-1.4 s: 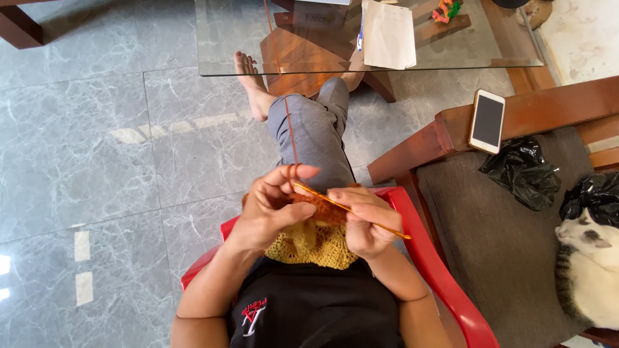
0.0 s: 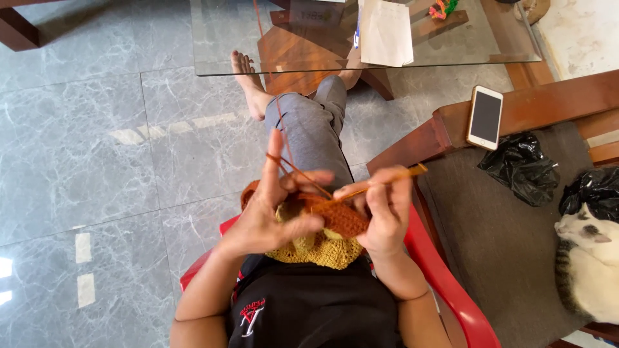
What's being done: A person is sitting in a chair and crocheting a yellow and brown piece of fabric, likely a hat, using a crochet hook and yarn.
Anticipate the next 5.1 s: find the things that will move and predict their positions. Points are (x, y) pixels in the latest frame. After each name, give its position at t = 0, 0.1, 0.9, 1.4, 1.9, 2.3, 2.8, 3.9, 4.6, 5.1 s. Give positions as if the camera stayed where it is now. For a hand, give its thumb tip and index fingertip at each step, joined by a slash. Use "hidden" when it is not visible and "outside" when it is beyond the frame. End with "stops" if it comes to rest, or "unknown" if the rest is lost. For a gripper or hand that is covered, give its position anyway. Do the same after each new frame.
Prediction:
orange crochet hook: (375, 184) (373, 201) (368, 189) (349, 228) (364, 215) (327, 202) (372, 214) (364, 208) (327, 207) (370, 217)
brown yarn strand: (285, 140) (279, 130) (277, 130) (266, 129) (273, 131) (275, 129) (277, 134) (268, 120) (278, 165) (271, 131)
left hand: (316, 225)/(272, 135) (316, 205)/(262, 132) (310, 202)/(295, 144) (307, 191)/(279, 147) (303, 202)/(287, 148) (321, 204)/(290, 145) (306, 207)/(299, 160) (301, 192)/(269, 139) (324, 218)/(290, 151) (305, 221)/(304, 164)
right hand: (375, 187)/(367, 186) (371, 198)/(359, 200) (376, 189)/(378, 186) (337, 220)/(346, 219) (374, 217)/(375, 217) (325, 208)/(325, 210) (374, 212)/(372, 211) (368, 206)/(369, 201) (328, 217)/(332, 220) (373, 221)/(371, 217)

